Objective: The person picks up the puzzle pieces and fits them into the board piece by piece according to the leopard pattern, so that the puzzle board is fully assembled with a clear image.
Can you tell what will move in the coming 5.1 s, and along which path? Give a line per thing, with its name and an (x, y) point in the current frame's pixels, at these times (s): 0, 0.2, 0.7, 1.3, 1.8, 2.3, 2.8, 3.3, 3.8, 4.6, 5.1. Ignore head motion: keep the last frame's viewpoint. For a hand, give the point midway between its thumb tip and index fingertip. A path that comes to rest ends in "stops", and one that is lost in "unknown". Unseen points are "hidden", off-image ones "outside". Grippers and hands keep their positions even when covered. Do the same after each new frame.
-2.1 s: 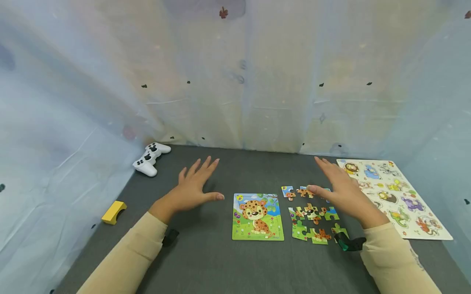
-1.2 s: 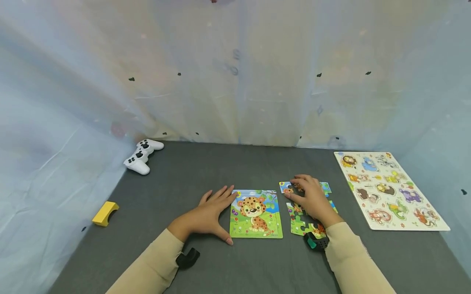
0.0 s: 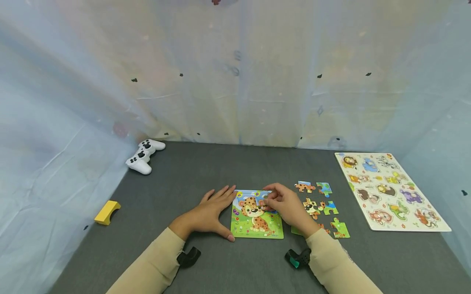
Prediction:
puzzle corner piece with sun and leopard ear: (263, 199) (253, 199) (242, 197) stops
puzzle edge piece with leopard forehead: (305, 186) (305, 186) (305, 186) (305, 186) (305, 186) (305, 186) (305, 186) (304, 186) (303, 189) (296, 189) (276, 194)
right hand: (261, 195) (253, 198) (244, 215) (238, 210) (263, 186) (312, 163) (323, 168) (302, 187) (299, 188) (292, 186) (274, 191)

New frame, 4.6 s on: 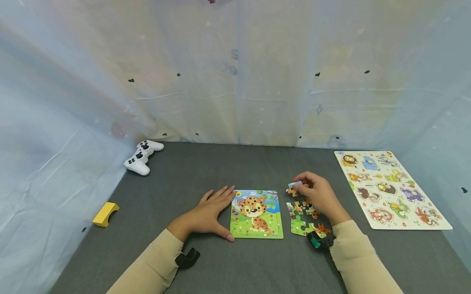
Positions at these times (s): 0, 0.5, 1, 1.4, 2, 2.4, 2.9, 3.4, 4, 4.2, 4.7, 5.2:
puzzle edge piece with leopard forehead: (295, 189) (276, 193) (257, 198) stops
right hand: (291, 185) (274, 191) (257, 196) (253, 199) (244, 214) (245, 214) (246, 208) (289, 174) (338, 160) (330, 167) (320, 186) (320, 182)

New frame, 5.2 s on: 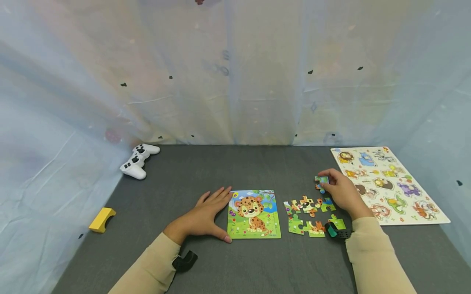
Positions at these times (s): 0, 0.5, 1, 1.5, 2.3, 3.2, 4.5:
puzzle corner piece with blue sky and tree: (322, 183) (301, 180) (275, 192) (268, 197) (268, 195) (269, 193) (267, 196)
right hand: (316, 180) (300, 177) (275, 188) (266, 194) (255, 213) (255, 206) (291, 210)

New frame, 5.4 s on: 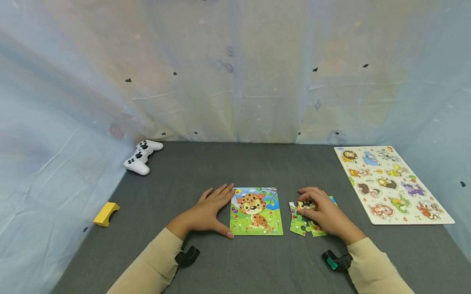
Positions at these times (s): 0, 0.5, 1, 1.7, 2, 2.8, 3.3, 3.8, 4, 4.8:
puzzle edge piece with purple flowers: (297, 208) (298, 208) (298, 207) (275, 210) (258, 212) (244, 208) (239, 209) stops
right hand: (296, 208) (291, 209) (288, 208) (269, 210) (256, 212) (242, 206) (238, 221) (237, 222) (237, 222) (244, 212)

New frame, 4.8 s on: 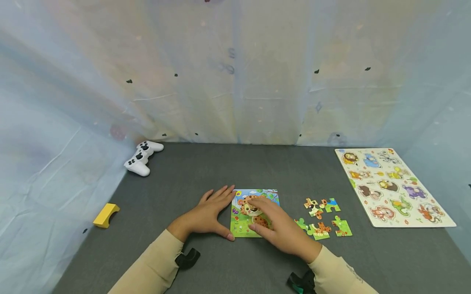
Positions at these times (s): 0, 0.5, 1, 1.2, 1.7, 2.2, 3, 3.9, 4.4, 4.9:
puzzle corner piece with green grass: (301, 225) (301, 225) (301, 225) (298, 229) (298, 225) (280, 225) (246, 224) (240, 227) stops
right hand: (245, 214) (282, 201) (304, 200) (293, 217) (287, 224) (276, 220) (242, 217) (239, 220) (246, 218) (275, 206)

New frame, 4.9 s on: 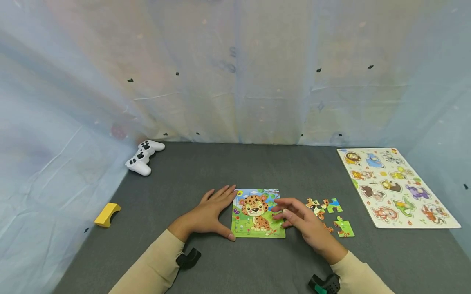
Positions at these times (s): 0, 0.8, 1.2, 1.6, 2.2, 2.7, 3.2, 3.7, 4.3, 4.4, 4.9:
puzzle piece with leopard face: (316, 207) (316, 207) (316, 207) (315, 206) (313, 205) (301, 210) (282, 216) (260, 210) stops
right hand: (277, 207) (334, 181) (321, 191) (308, 206) (308, 203) (300, 206) (283, 211) (264, 210) (257, 215) (253, 220) (250, 226)

